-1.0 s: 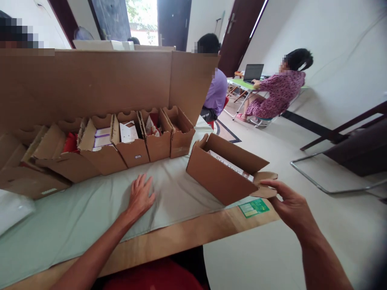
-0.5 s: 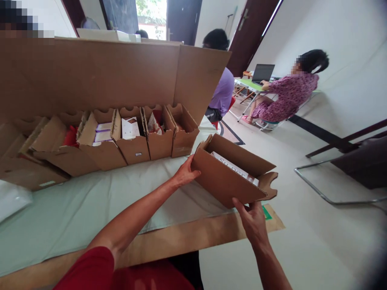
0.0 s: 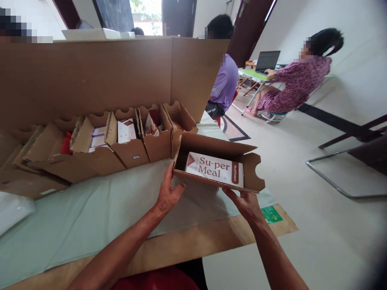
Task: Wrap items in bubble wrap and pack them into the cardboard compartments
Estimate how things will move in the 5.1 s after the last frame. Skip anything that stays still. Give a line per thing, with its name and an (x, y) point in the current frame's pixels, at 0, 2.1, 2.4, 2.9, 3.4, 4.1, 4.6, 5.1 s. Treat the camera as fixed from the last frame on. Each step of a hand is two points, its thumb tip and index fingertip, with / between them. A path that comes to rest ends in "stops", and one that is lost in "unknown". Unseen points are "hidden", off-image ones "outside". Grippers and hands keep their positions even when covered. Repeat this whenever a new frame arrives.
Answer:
cardboard bin holding a Su-per Meal box: (216, 167) (208, 146) stops
clear bubble wrap sheet: hidden outside outside (74, 259) (132, 198) (136, 198) (139, 198) (132, 195)
left hand: (184, 182)/(176, 161) outside outside (43, 260)/(50, 266) (120, 205)/(125, 196) (140, 196)/(142, 199) (108, 195)/(110, 197) (111, 190)/(113, 176)

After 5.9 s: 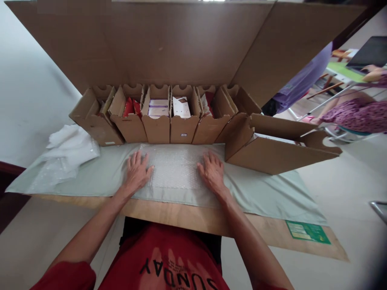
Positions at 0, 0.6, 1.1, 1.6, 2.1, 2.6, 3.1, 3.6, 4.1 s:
left hand: (149, 166)/(145, 155) (143, 185)/(148, 180) (144, 186)/(147, 188) (172, 173)/(172, 161) (154, 162)/(149, 152) (156, 185)/(156, 171) (151, 187)/(150, 173) (167, 189)/(167, 175) (176, 208)/(181, 194)
right hand: (200, 164)/(204, 155) (207, 185)/(203, 179) (210, 192)/(208, 195) (183, 168)/(181, 159) (192, 166)/(195, 157) (194, 165)/(199, 157) (199, 166)/(204, 158) (198, 190)/(201, 177) (206, 195)/(208, 182)

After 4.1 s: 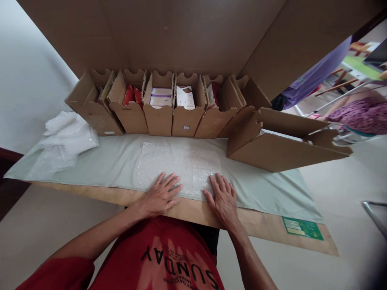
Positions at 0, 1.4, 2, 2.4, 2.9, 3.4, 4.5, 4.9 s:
clear bubble wrap sheet: (178, 169) (181, 171) (183, 173) (179, 178) (179, 177) (182, 174) (177, 176) (177, 176)
left hand: (176, 200)/(181, 187) (162, 187)/(167, 188) (157, 188)/(158, 193) (155, 192)/(155, 195) (148, 171)/(145, 174) (148, 171)/(146, 172) (140, 169)/(141, 162) (139, 168)/(138, 159)
right hand: (206, 189)/(209, 176) (204, 200)/(203, 194) (210, 204)/(207, 202) (215, 205)/(212, 208) (215, 191)/(216, 183) (217, 190)/(216, 191) (214, 180)/(214, 184) (214, 179)/(216, 179)

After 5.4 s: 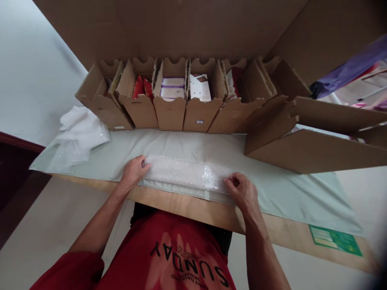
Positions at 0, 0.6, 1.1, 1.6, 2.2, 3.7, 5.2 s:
clear bubble wrap sheet: (186, 174) (195, 172) (193, 174) (193, 180) (190, 165) (185, 163) (184, 175)
left hand: (148, 164)/(145, 165) (165, 137)/(166, 136) (177, 166)/(181, 159) (181, 200)/(193, 190) (181, 178)/(180, 185) (172, 188)/(183, 178) (176, 174)/(174, 166)
right hand: (225, 179)/(227, 181) (223, 197)/(222, 192) (210, 203)/(210, 207) (207, 206)/(206, 210) (202, 176)/(208, 160) (194, 183)/(188, 181) (187, 174)/(183, 172)

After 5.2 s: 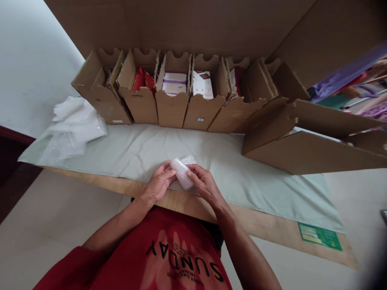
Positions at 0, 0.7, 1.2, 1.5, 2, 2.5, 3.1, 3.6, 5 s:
cardboard bin holding a Su-per Meal box: (314, 140) (314, 140) (314, 140) (314, 140) (314, 140) (314, 140) (302, 151) (310, 150) (308, 149)
clear bubble wrap sheet: (183, 172) (183, 176) (191, 176) (192, 178) (214, 189) (267, 193) outside (313, 125) (279, 131)
left hand: (176, 171)/(173, 162) (179, 175)/(177, 157) (190, 179)/(188, 162) (188, 180)/(192, 172) (203, 192)/(217, 185) (270, 157)/(276, 149) (290, 143)/(288, 142) (289, 142)/(289, 141) (283, 141)/(301, 124)
right hand: (187, 171)/(182, 168) (183, 180)/(187, 179) (197, 173)/(196, 175) (202, 180)/(201, 172) (220, 191)/(221, 191) (284, 196)/(282, 203) outside (326, 127)/(324, 123) (286, 131)/(284, 127)

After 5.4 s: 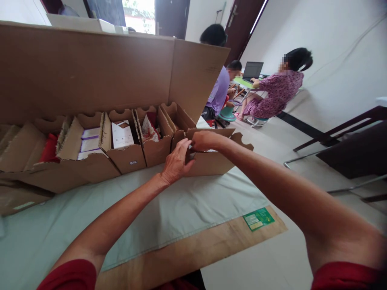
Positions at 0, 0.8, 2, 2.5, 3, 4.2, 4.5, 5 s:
cardboard bin holding a Su-per Meal box: (212, 157) (216, 158) (162, 177) (153, 182) (162, 187) (215, 182) (218, 143) (201, 132)
right hand: (190, 150)/(194, 149) (228, 169)/(228, 162) (168, 205)/(174, 192) (158, 205)/(162, 189) (173, 191)/(174, 169) (226, 205)/(215, 204) (235, 151)/(222, 149) (218, 133)/(208, 137)

